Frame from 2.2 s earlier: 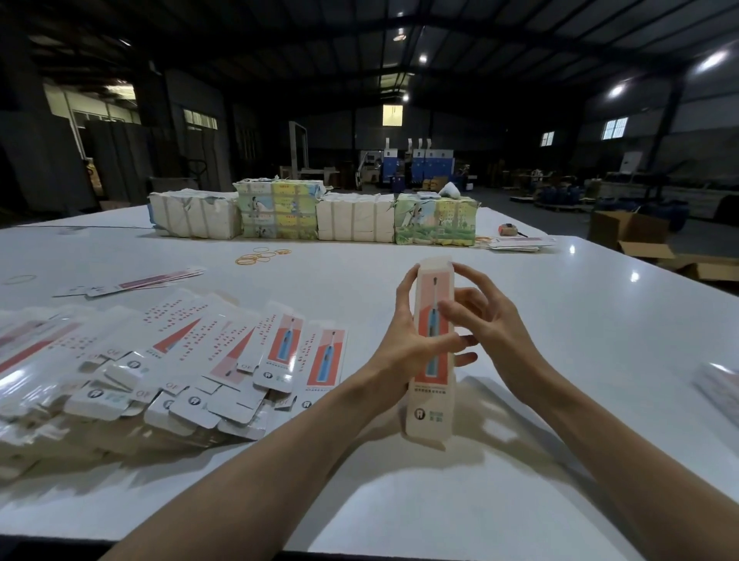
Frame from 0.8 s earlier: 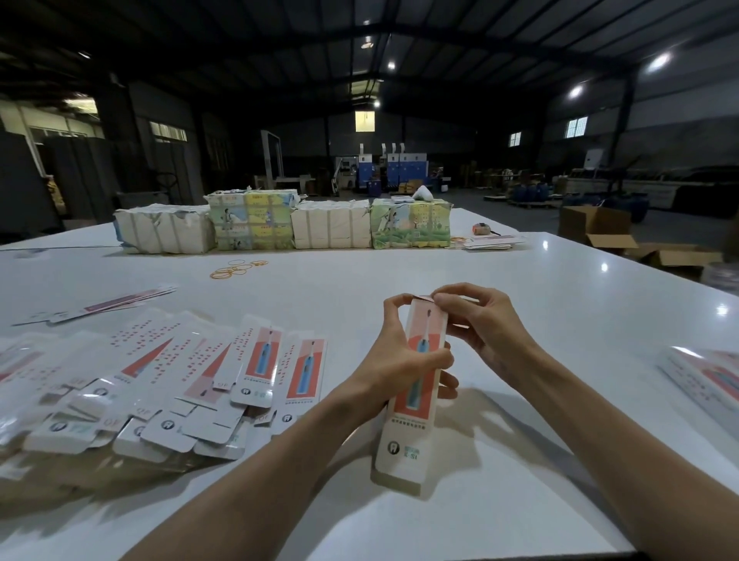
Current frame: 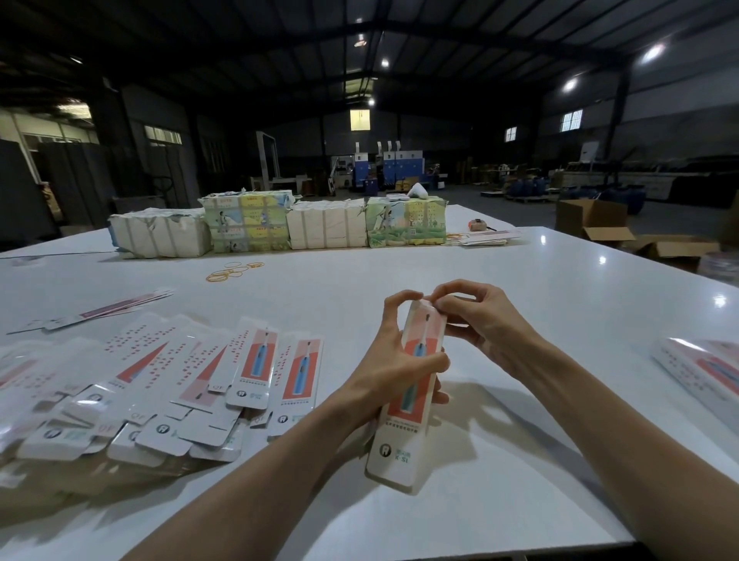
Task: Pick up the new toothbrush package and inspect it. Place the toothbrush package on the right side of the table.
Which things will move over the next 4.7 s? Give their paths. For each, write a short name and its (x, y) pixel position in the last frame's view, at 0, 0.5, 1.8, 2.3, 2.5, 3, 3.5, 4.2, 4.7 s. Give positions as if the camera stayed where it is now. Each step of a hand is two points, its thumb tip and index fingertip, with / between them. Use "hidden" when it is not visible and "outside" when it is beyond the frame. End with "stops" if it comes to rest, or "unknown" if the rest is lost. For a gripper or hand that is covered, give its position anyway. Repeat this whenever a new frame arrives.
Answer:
pink and white toothbrush package: (410, 391) (402, 394) (420, 373) (511, 342) (637, 378) (644, 355) stops
pink and white toothbrush package: (254, 364) (254, 364) (254, 364) (254, 364) (254, 364) (254, 364) (254, 364) (245, 364) (238, 361)
left hand: (450, 361)/(422, 295) (449, 356)/(418, 296) (397, 302)/(394, 306) (413, 308)/(432, 321) (433, 326)/(449, 332) (450, 354)/(462, 351) (443, 330)/(451, 358) (262, 362)/(226, 334) (251, 359)/(219, 319)
right hand: (436, 300)/(431, 302) (437, 304)/(427, 304) (407, 318)/(404, 314) (499, 351)/(507, 330) (618, 371)/(614, 343) (532, 327)/(531, 309) (431, 340)/(429, 332) (442, 328)/(431, 327) (441, 330)/(429, 330)

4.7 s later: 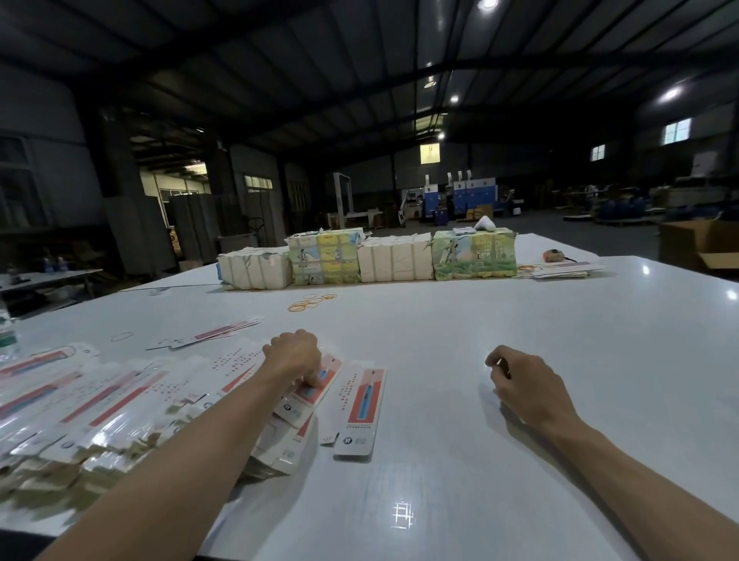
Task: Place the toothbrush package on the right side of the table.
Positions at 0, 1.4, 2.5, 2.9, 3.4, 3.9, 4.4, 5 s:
pink and white toothbrush package: (312, 384) (453, 395) (455, 398) (446, 389) (447, 392) (454, 392) (446, 407) (455, 415)
left hand: (322, 383)/(298, 346) (436, 343)/(469, 370) (462, 339)/(483, 376) (433, 332)/(463, 351) (438, 333)/(465, 352) (494, 373)/(447, 307) (484, 383)/(449, 331) (497, 391)/(464, 336)
right hand: (503, 367)/(490, 367) (476, 340)/(470, 320) (479, 324)/(467, 323) (463, 339)/(469, 317) (461, 343)/(462, 315) (464, 335)/(468, 305) (454, 349)/(455, 337) (493, 340)/(475, 332)

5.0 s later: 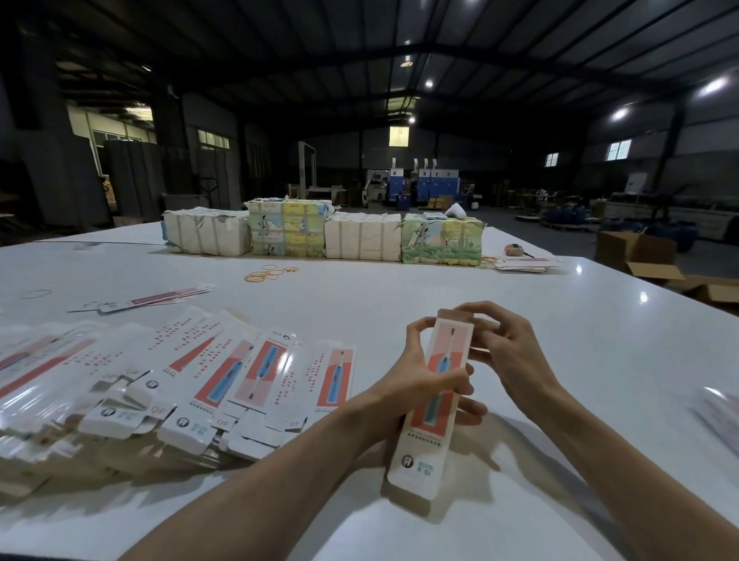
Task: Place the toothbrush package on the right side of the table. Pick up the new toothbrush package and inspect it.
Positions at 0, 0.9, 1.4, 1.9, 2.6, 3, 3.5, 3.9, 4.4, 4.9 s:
pink and white toothbrush package: (434, 403) (435, 408) (433, 409) (430, 407) (439, 398) (459, 389) (734, 445) outside stops
left hand: (476, 380)/(443, 321) (480, 387)/(453, 319) (478, 394)/(450, 322) (470, 385)/(446, 314) (445, 328)/(426, 318) (429, 319)/(439, 338) (486, 385)/(496, 381) (482, 394)/(496, 388) (480, 370)/(459, 396) (317, 361)/(291, 329)
right hand: (472, 327)/(456, 317) (478, 322)/(463, 317) (469, 322)/(460, 323) (464, 318)/(450, 314) (448, 332)/(450, 318) (430, 375)/(448, 370) (699, 436)/(693, 404) (626, 389)/(625, 373) (463, 360)/(457, 363) (461, 351)/(447, 354)

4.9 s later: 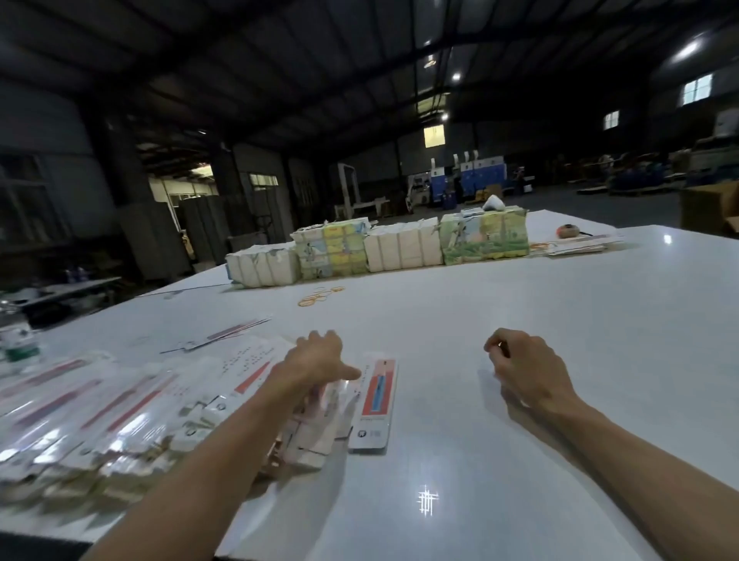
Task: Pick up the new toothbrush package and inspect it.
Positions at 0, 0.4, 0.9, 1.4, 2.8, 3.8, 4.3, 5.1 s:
pink and white toothbrush package: (309, 387) (292, 381) (306, 379) (320, 354) (460, 378) (449, 394) (456, 386) (454, 380)
left hand: (359, 373)/(334, 346) (323, 378)/(299, 356) (328, 375)/(301, 355) (336, 346)/(318, 345) (471, 345)/(479, 351) (459, 325)/(497, 365) unknown
right hand: (500, 348)/(486, 353) (502, 349)/(486, 353) (500, 350)/(485, 354) (496, 353)/(481, 356) (487, 338)/(475, 328) (472, 318)/(470, 320) (488, 306)/(487, 325) (488, 300)/(490, 326)

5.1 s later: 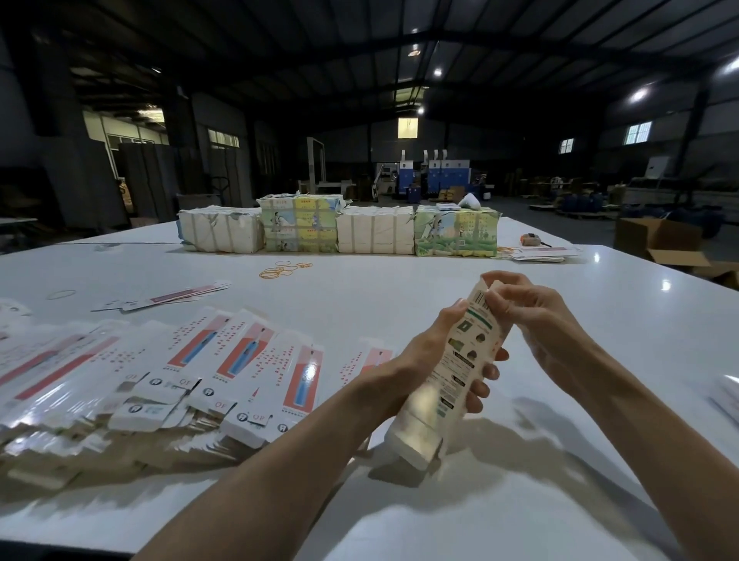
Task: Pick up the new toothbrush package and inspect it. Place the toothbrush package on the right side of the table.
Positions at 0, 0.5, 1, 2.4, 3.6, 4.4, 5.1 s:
pink and white toothbrush package: (450, 372) (435, 368) (449, 373) (448, 394) (442, 391) (438, 371) outside
left hand: (472, 302)/(500, 360) (428, 300)/(429, 307) (474, 323)/(439, 277) (496, 367)/(459, 298) (484, 355)/(446, 298) (434, 310)/(405, 302) (459, 364)/(464, 359)
right hand: (487, 294)/(482, 320) (460, 311)/(478, 276) (462, 312)/(461, 286) (486, 300)/(472, 298) (465, 319)/(461, 304) (442, 322)/(422, 326) (682, 400)/(688, 381)

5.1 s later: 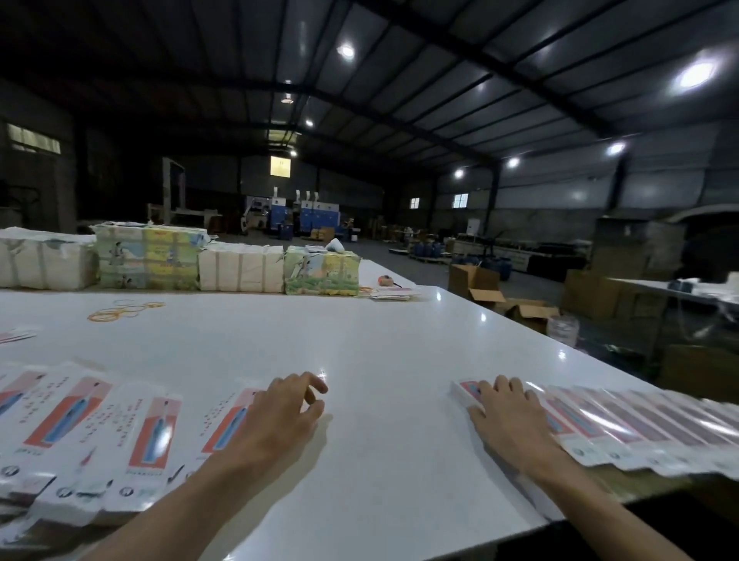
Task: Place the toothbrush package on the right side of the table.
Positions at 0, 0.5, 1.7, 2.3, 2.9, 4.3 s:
pink and white toothbrush package: (502, 425) (550, 436) (529, 411) stops
pink and white toothbrush package: (225, 430) (225, 430) (240, 428) (316, 409) (323, 417) (327, 397)
left hand: (321, 395)/(326, 390) (297, 398)/(301, 386) (268, 398)/(225, 408) (300, 343)/(328, 372) (315, 352)/(344, 390) (341, 363)/(307, 318)
right hand: (475, 401)/(479, 387) (497, 401)/(508, 376) (348, 378)/(341, 379) (340, 342)/(338, 324) (335, 339)/(329, 345) (334, 342)/(332, 321)

